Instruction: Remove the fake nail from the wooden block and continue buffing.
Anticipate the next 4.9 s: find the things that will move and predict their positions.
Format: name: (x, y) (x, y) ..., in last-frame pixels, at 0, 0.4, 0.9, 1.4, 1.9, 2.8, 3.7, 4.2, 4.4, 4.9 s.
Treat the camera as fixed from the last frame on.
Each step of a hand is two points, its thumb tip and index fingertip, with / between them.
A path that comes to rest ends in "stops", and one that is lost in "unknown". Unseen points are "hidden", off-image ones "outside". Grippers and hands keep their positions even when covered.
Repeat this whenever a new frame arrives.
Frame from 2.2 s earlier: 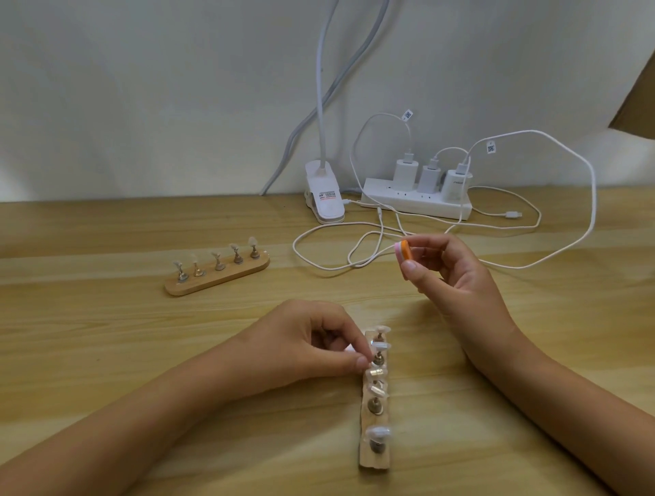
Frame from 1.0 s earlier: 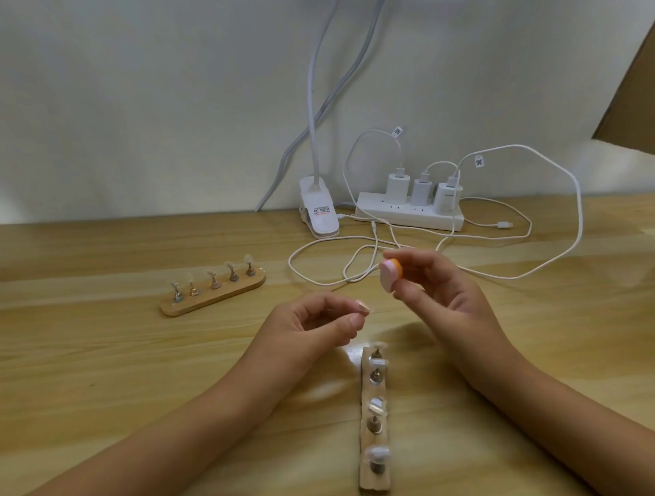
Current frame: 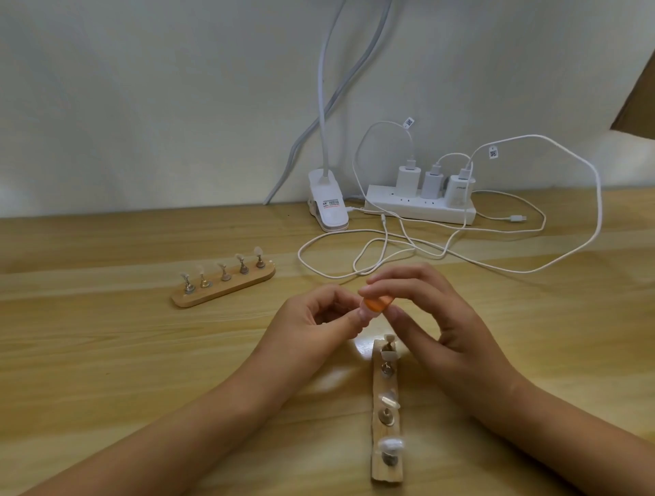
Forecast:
orange and pink nail buffer: (377, 304) (380, 299) (381, 292) (386, 299) (385, 292) (383, 294) (385, 293) (382, 302) (380, 312) (384, 302)
fake nail on metal peg: (365, 311) (371, 308) (373, 307) (374, 311) (373, 307) (371, 308) (373, 307) (368, 309) (368, 306) (367, 298)
right hand: (384, 309)/(364, 292) (381, 315)/(365, 289) (384, 314)/(374, 272) (380, 324)/(371, 280) (371, 315)/(374, 273) (367, 321)/(370, 277) (371, 317)/(372, 275) (374, 325)/(371, 280) (378, 332)/(369, 284) (376, 325)/(373, 278)

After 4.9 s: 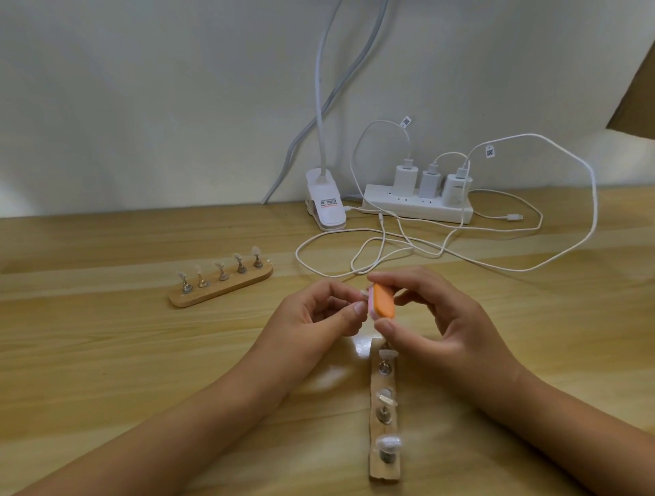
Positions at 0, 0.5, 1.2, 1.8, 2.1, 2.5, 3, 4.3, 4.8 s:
orange and pink nail buffer: (381, 301) (381, 297) (383, 294) (381, 295) (380, 291) (381, 293) (383, 290) (382, 293) (398, 274)
fake nail on metal peg: (364, 297) (366, 299) (378, 306) (374, 305) (375, 303) (377, 306) (374, 302) (376, 305) (375, 298)
right hand: (373, 324)/(370, 276) (377, 314)/(367, 278) (383, 301)/(381, 293) (380, 300)/(375, 288) (383, 297)/(377, 286) (390, 297)/(371, 285) (383, 297)/(375, 283) (391, 296)/(375, 286) (402, 274)/(391, 271)

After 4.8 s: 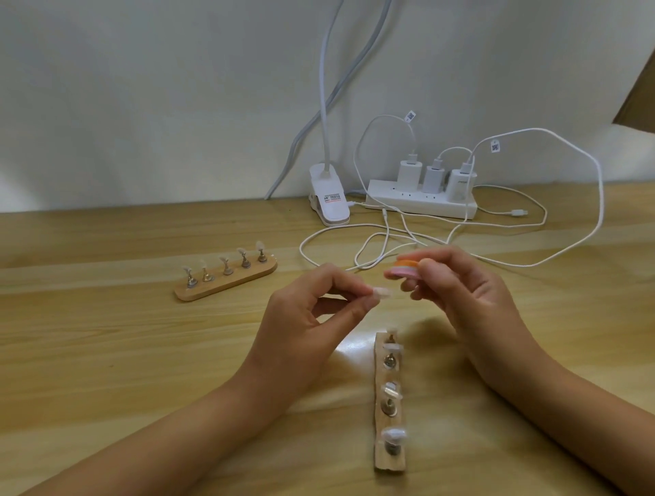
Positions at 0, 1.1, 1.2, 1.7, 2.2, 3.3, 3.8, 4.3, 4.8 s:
orange and pink nail buffer: (404, 268) (394, 285) (394, 293) (392, 290) (391, 283) (387, 284) (383, 292) stops
fake nail on metal peg: (381, 292) (378, 291) (374, 292) (371, 286) (368, 279) (370, 291) (372, 303) stops
left hand: (376, 300)/(374, 295) (375, 296)/(374, 290) (375, 296)/(374, 289) (372, 298)/(376, 291) (366, 294)/(373, 287) (370, 301)/(369, 307) (371, 309)/(371, 317) stops
right hand: (408, 269)/(397, 265) (398, 296)/(387, 271) (404, 299)/(387, 270) (396, 305)/(389, 264) (394, 303)/(394, 252) (383, 307)/(384, 254) (382, 315)/(373, 263) (389, 317)/(371, 273) (384, 313)/(374, 274)

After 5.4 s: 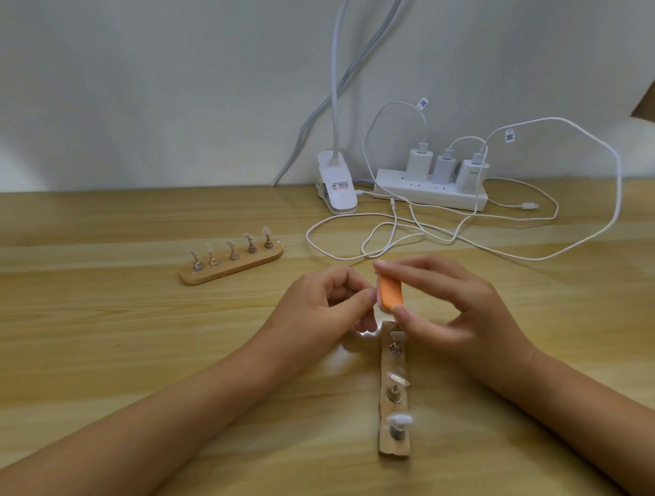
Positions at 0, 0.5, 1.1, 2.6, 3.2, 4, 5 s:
orange and pink nail buffer: (389, 292) (397, 280) (408, 273) (398, 278) (413, 263) (407, 261) (402, 263)
left hand: (379, 293)/(377, 304) (377, 291)/(375, 301) (377, 287)/(384, 283) (388, 295)/(390, 291) (388, 292)/(388, 283) stops
right hand: (390, 305)/(380, 261) (393, 294)/(385, 255) (402, 288)/(398, 249) (400, 289)/(400, 269) (403, 276)/(404, 241) (399, 277)/(399, 239) (398, 283)/(393, 241)

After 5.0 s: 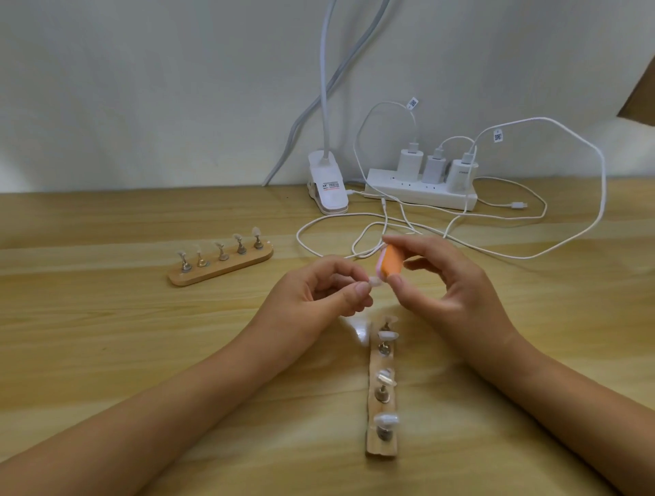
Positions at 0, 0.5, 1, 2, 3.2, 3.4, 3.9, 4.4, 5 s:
orange and pink nail buffer: (390, 263) (437, 330) (425, 310) (410, 292) (383, 294) (397, 250) (387, 276) (387, 275) (383, 279)
fake nail on metal peg: (375, 281) (366, 273) (365, 272) (363, 270) (363, 270) (367, 274) (374, 289) stops
left hand: (371, 289)/(373, 286) (361, 281)/(367, 277) (359, 280)/(367, 277) (357, 279)/(365, 275) (360, 280)/(364, 274) (365, 283)/(366, 277) (372, 294)/(373, 291) (370, 293)/(374, 288) (364, 286)/(373, 293)
right hand: (386, 283)/(381, 241) (410, 254)/(391, 242) (408, 314)/(430, 318) (405, 305)/(402, 263) (376, 311)/(369, 271) (394, 269)/(387, 237) (379, 295)/(374, 254) (391, 298)/(375, 251) (385, 301)/(376, 250)

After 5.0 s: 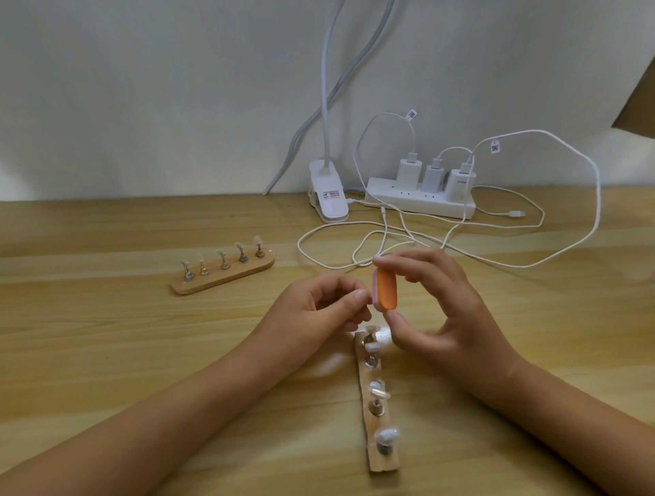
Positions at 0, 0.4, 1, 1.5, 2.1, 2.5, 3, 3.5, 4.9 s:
orange and pink nail buffer: (384, 289) (384, 289) (378, 297) (386, 284) (376, 300) (400, 270) (384, 290) (390, 283) (381, 292)
fake nail on metal peg: (370, 297) (371, 295) (371, 292) (372, 290) (373, 286) (373, 283) (372, 297) (372, 290) (364, 302)
left hand: (365, 295)/(374, 302) (366, 292)/(373, 298) (360, 288)/(370, 299) (367, 293)/(375, 295) (363, 300)/(372, 303) (368, 292)/(380, 284) (368, 299)/(374, 294) (368, 300)/(373, 296) (359, 291)/(355, 286)
right hand: (386, 310)/(377, 260) (383, 310)/(378, 262) (377, 313)/(374, 265) (384, 307)/(382, 255) (379, 317)/(371, 269) (395, 292)/(393, 244) (391, 307)/(379, 260) (389, 306)/(378, 259) (374, 317)/(375, 271)

